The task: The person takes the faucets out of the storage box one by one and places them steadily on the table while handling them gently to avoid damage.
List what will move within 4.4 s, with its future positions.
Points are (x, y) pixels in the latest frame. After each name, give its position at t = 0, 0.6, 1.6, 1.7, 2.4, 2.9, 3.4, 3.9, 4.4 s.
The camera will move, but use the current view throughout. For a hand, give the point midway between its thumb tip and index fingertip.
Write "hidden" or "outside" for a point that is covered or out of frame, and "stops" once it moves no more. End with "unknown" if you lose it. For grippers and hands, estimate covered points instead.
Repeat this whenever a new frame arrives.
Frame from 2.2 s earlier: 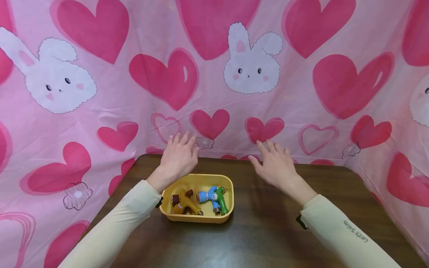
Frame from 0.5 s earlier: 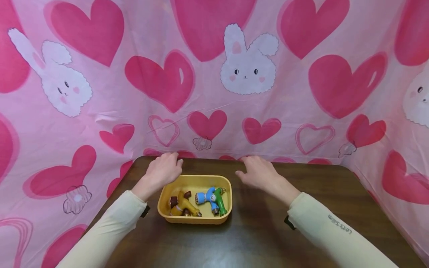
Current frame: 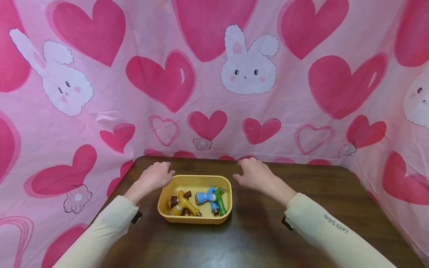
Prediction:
left hand: (171, 172) (164, 191) (164, 199) (164, 199) (168, 198) stops
right hand: (235, 173) (233, 179) (231, 185) (231, 185) (234, 187) (234, 190) (232, 192) (229, 191) (228, 194)

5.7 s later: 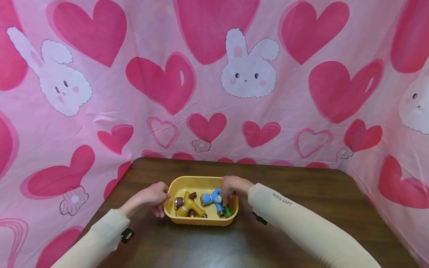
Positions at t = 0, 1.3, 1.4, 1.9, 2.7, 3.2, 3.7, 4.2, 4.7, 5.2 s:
green faucet: (226, 206) (224, 202) (224, 202) (223, 197) (222, 196) (221, 196) (221, 195) (222, 195) (222, 192) (224, 190)

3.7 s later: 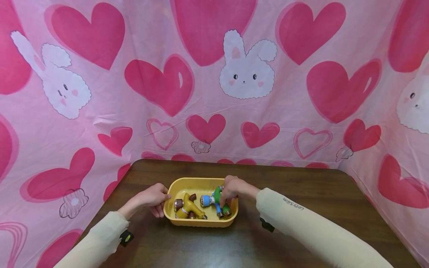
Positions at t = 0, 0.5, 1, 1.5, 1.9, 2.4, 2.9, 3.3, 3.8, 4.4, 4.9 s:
green faucet: (221, 197) (221, 196) (222, 193) (224, 191) (226, 188) (230, 183) (236, 183) (240, 183) (245, 184) (251, 186) (255, 186)
right hand: (222, 206) (222, 206) (224, 203) (226, 199) (228, 197) (232, 192) (238, 193) (243, 192) (248, 195) (254, 196) (258, 196)

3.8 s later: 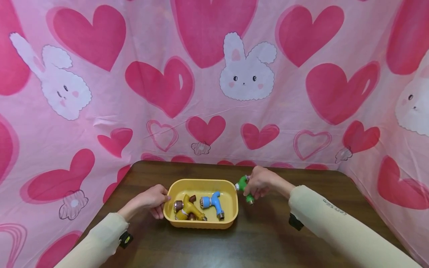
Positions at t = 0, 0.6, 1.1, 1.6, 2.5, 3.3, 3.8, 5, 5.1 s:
green faucet: (245, 185) (251, 187) (255, 187) (259, 190) (263, 194) (268, 196) (270, 197) stops
right hand: (248, 196) (254, 197) (258, 197) (263, 200) (267, 203) (271, 205) (273, 205) stops

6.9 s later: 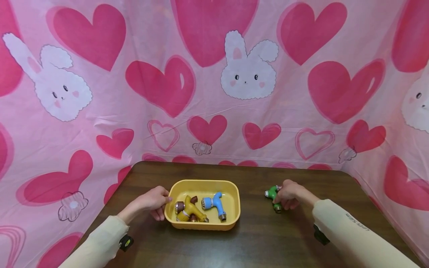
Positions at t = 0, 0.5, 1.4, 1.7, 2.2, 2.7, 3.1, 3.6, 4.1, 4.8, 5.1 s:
right hand: (279, 204) (279, 201) (280, 194) (280, 195) (280, 197) (276, 196) (273, 198) (266, 198) (262, 197) (253, 194) (249, 192)

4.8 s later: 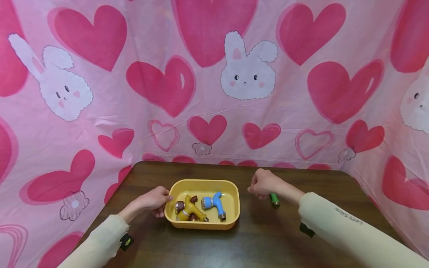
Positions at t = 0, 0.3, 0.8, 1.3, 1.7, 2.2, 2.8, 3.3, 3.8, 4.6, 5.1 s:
right hand: (252, 194) (249, 192) (243, 191) (238, 192) (233, 193) (229, 194) (226, 195) (222, 196) (220, 198) stops

